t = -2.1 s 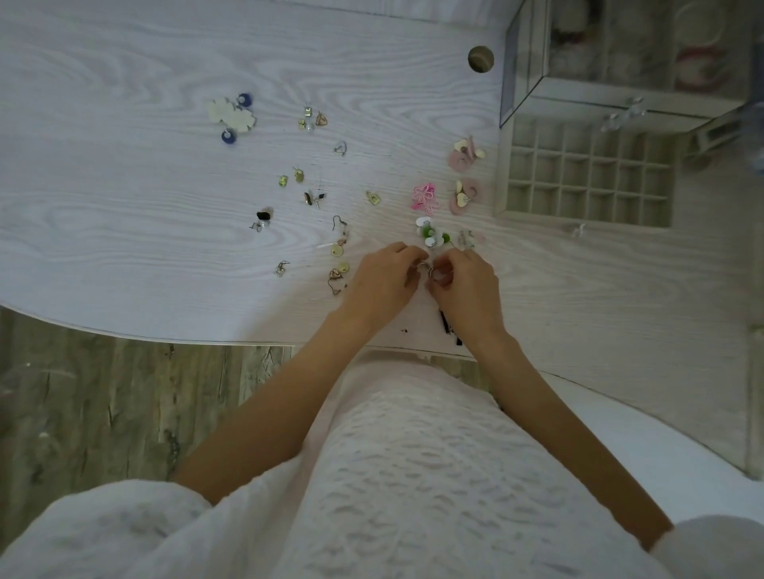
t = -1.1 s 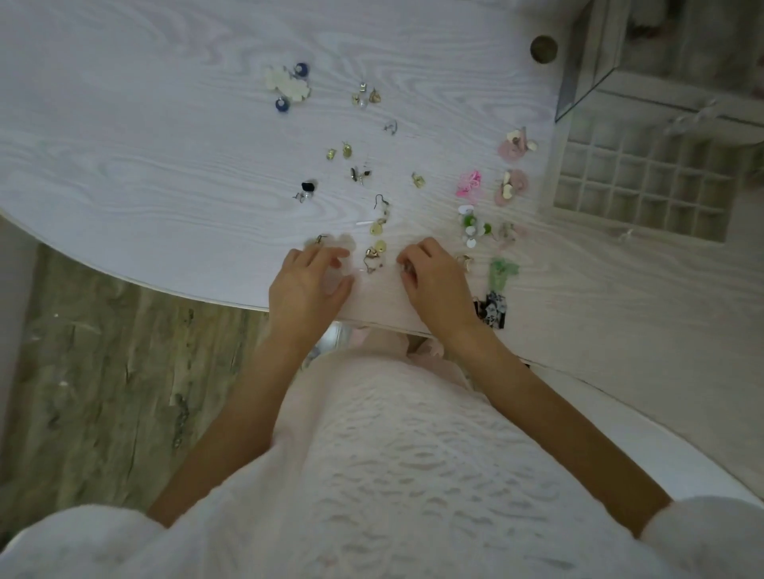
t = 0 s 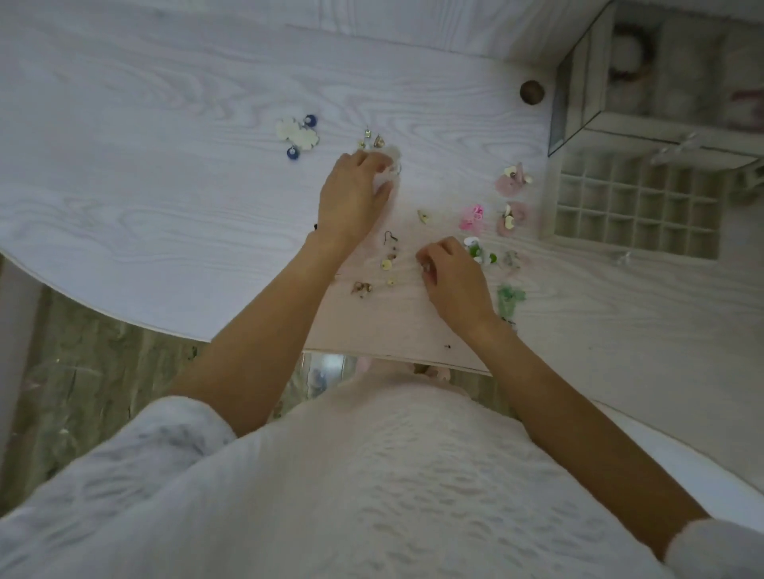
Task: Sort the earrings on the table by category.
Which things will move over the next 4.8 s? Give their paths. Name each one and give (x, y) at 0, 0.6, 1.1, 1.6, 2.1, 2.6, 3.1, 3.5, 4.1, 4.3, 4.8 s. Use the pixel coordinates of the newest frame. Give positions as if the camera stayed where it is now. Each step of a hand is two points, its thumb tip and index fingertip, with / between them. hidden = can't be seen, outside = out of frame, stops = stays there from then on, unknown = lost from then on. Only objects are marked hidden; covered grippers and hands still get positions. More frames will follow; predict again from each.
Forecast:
small silver earring: (426, 267) hidden hidden hidden (465, 312) (468, 319) hidden hidden hidden hidden hidden
small silver earring: (394, 167) hidden hidden hidden (456, 311) (464, 319) hidden hidden hidden hidden hidden
left hand: (386, 181)/(384, 161) (390, 173)/(396, 173) (379, 233)/(390, 218) (370, 248)/(365, 246) (453, 313)/(452, 295) (456, 321)/(459, 314) (383, 320)/(389, 308) (376, 270)/(380, 256) (382, 268)/(382, 251) (383, 268)/(378, 255) (393, 276)/(392, 263)
right hand: (432, 264)/(423, 258) (429, 280)/(425, 282) (429, 283)/(425, 285) (418, 295)/(415, 298) (471, 313)/(466, 310) (472, 319)/(465, 313) (440, 317)/(430, 301) (392, 282)/(394, 272) (409, 281)/(408, 281) (409, 276)/(408, 277) (410, 289)/(405, 290)

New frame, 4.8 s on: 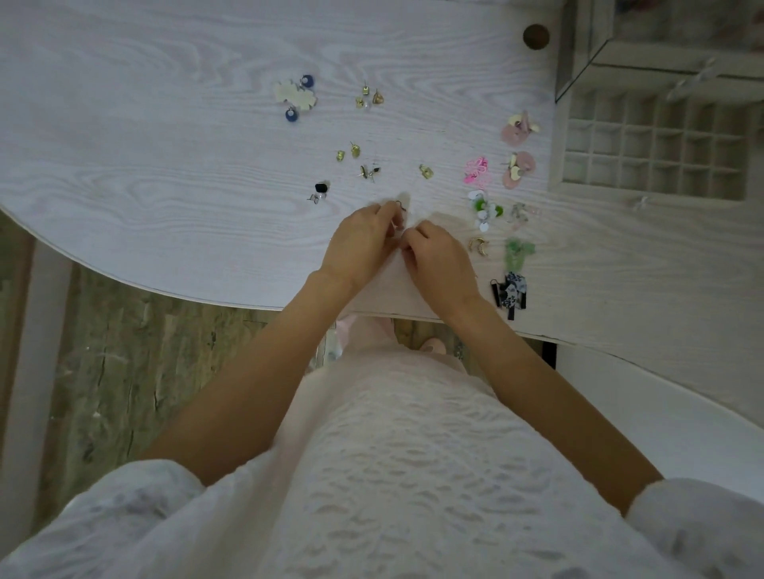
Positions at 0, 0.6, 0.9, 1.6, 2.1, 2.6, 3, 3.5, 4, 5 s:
dangling hook earring with white bar: (395, 207) (395, 207) (395, 207) (395, 207) (397, 211) (397, 226) (402, 232) (497, 168) (481, 131) (477, 129)
dangling hook earring with white bar: (360, 246) (360, 246) (360, 246) (360, 246) (360, 246) (356, 239) (373, 231) (435, 154) (473, 110) (470, 119)
left hand: (395, 233)/(394, 221) (463, 298)/(466, 282) (451, 299)/(455, 282) (431, 299)/(439, 281) (343, 253)/(344, 238) (354, 242)/(347, 242) (376, 228)/(367, 230) (450, 153)/(450, 150) (444, 130)/(453, 105) (460, 133)/(460, 105)
right hand: (413, 246)/(409, 247) (471, 299)/(472, 293) (478, 304)/(478, 292) (472, 284)/(467, 270) (391, 217)/(392, 201) (409, 223)/(396, 211) (406, 231)/(403, 221) (488, 171)/(493, 158) (500, 114)/(504, 100) (497, 124)/(488, 109)

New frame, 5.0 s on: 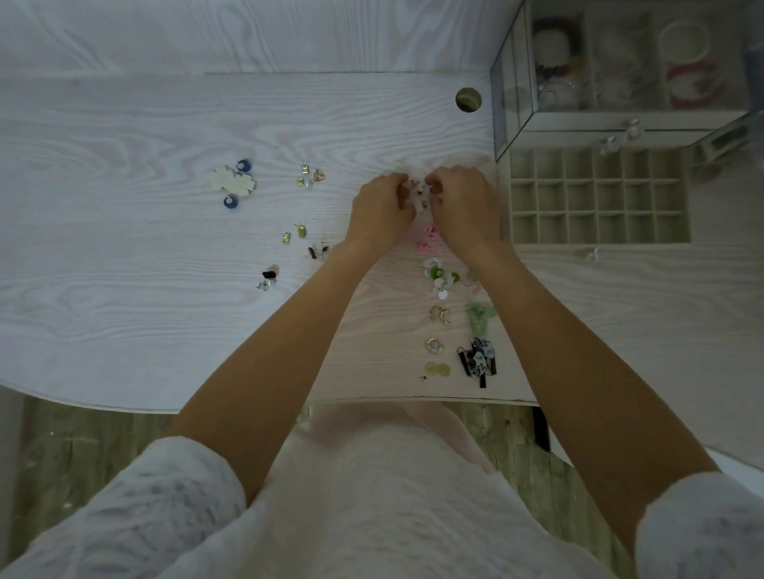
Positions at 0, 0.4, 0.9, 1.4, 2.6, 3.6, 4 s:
black oval earrings: (270, 275) (270, 275) (270, 275) hidden (304, 264) (302, 264) (364, 290)
gold padlock earring: (376, 246) (376, 246) (369, 247) (350, 261) (346, 259) (351, 254) (354, 253)
left hand: (406, 203)/(403, 174) (350, 235)/(358, 225) (263, 322)/(246, 294) (297, 238)/(299, 223) (302, 265)/(301, 257) (268, 270)/(271, 262) (310, 274)/(313, 270)
right hand: (442, 190)/(431, 175) (412, 236)/(403, 226) (365, 250)/(362, 234) (350, 263)/(344, 246) (350, 262)/(351, 256) (302, 260)/(302, 262) (363, 291)/(361, 289)

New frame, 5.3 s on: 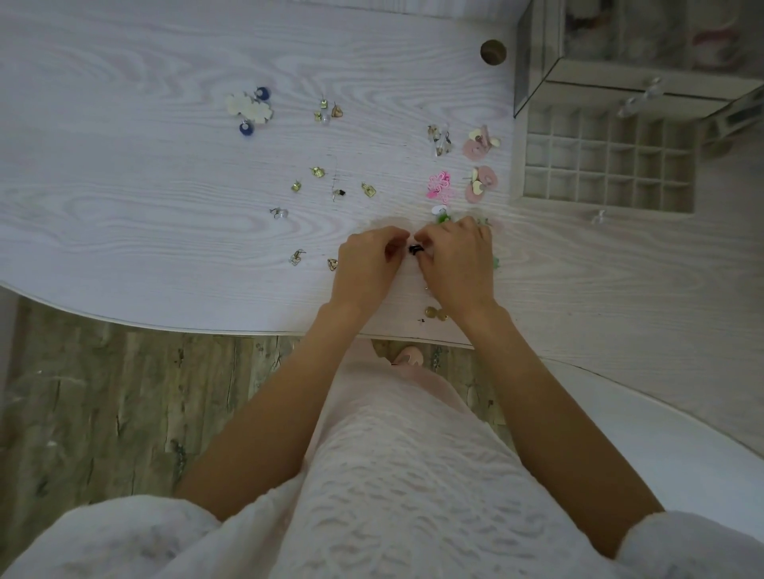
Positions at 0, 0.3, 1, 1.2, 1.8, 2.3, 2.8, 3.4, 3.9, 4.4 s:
small black stud earring: hidden hidden hidden hidden hidden (374, 182) (382, 186) (409, 231) (409, 223) hidden
small black stud earring: (340, 192) (340, 192) (340, 192) (340, 192) (340, 192) (340, 192) (342, 191) (398, 232) (403, 222) hidden
small gold stud earring: (318, 172) (318, 172) (318, 177) (361, 152) hidden hidden hidden hidden hidden hidden
left hand: (399, 246)/(407, 234) (341, 238)/(344, 230) (292, 182)/(292, 178) (292, 184)/(292, 179) (346, 198)/(345, 184) (340, 204)/(335, 187) (341, 192)/(333, 185) (386, 235)/(391, 219) (399, 229)/(408, 216) (291, 207)/(292, 190)
right hand: (425, 248)/(421, 238) (398, 222)/(391, 216) (322, 172)/(315, 166) (366, 155)/(358, 146) (378, 176)/(375, 167) (379, 182)/(372, 171) (384, 185)/(381, 179) (421, 222)/(421, 218) (415, 216)/(411, 212) (396, 197)/(389, 187)

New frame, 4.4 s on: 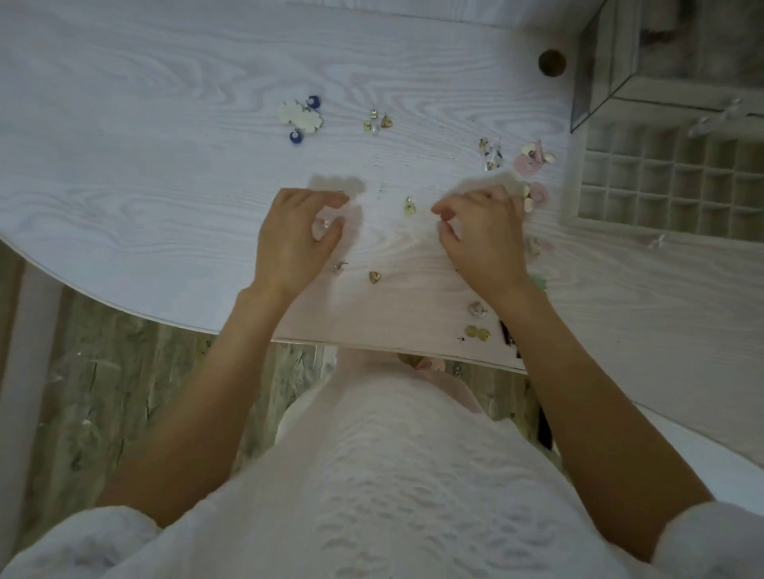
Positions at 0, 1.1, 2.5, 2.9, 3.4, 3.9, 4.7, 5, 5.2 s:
gold padlock earring: (409, 207) (409, 207) hidden hidden (398, 224) (431, 218) (460, 203) (456, 202) (461, 198)
gold padlock earring: (340, 267) (340, 267) (324, 262) (331, 259) (339, 256) (382, 229) (450, 200) stops
gold heart earring: (387, 122) (381, 128) (382, 189) stops
gold and crystal stud earrings: (371, 121) (372, 121) hidden (365, 191) stops
left hand: (338, 219)/(340, 201) (337, 201)/(334, 180) (322, 268)/(321, 262) (330, 264)/(327, 258) (340, 262)/(337, 257) (380, 231)/(377, 224) (437, 199)/(442, 192) (443, 201)/(453, 194) (442, 202)/(453, 195)
right hand: (445, 213)/(438, 202) (378, 131)/(367, 107) (323, 230)/(321, 217) (392, 232)/(383, 222) (402, 225)/(401, 223) (446, 203)/(439, 198) (476, 192)/(472, 186) (465, 193)/(461, 192) (470, 193)/(464, 183)

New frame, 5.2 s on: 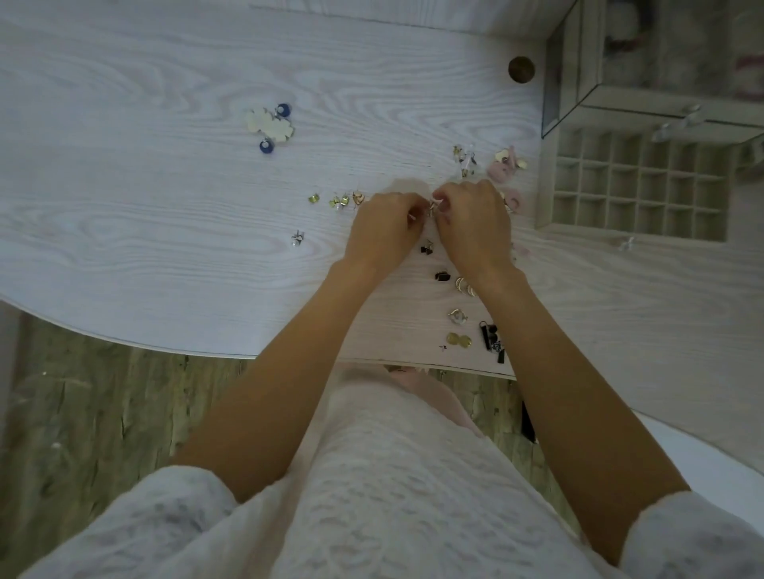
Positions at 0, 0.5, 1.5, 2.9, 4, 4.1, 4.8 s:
gold heart earring: (353, 288) (353, 288) (360, 286) (429, 307) stops
gold heart earring: (358, 198) (358, 198) (389, 282) (435, 308) stops
small gold stud earring: (314, 198) (314, 198) (314, 198) (314, 198) (331, 203) (338, 216) (397, 309)
gold and crystal stud earrings: (340, 201) (340, 201) (340, 201) (340, 201) (343, 203) (355, 209) (429, 319)
left hand: (419, 210)/(429, 203) (306, 206)/(302, 184) (357, 293)/(359, 287) (422, 305)/(430, 290) (321, 206)/(325, 198) (317, 211)/(321, 207) (389, 313)/(393, 308)
right hand: (446, 201)/(439, 190) (358, 199)/(345, 175) (395, 282)/(392, 282) (444, 304)/(442, 292) (344, 208)/(342, 198) (352, 213)/(353, 207) (424, 321)/(427, 309)

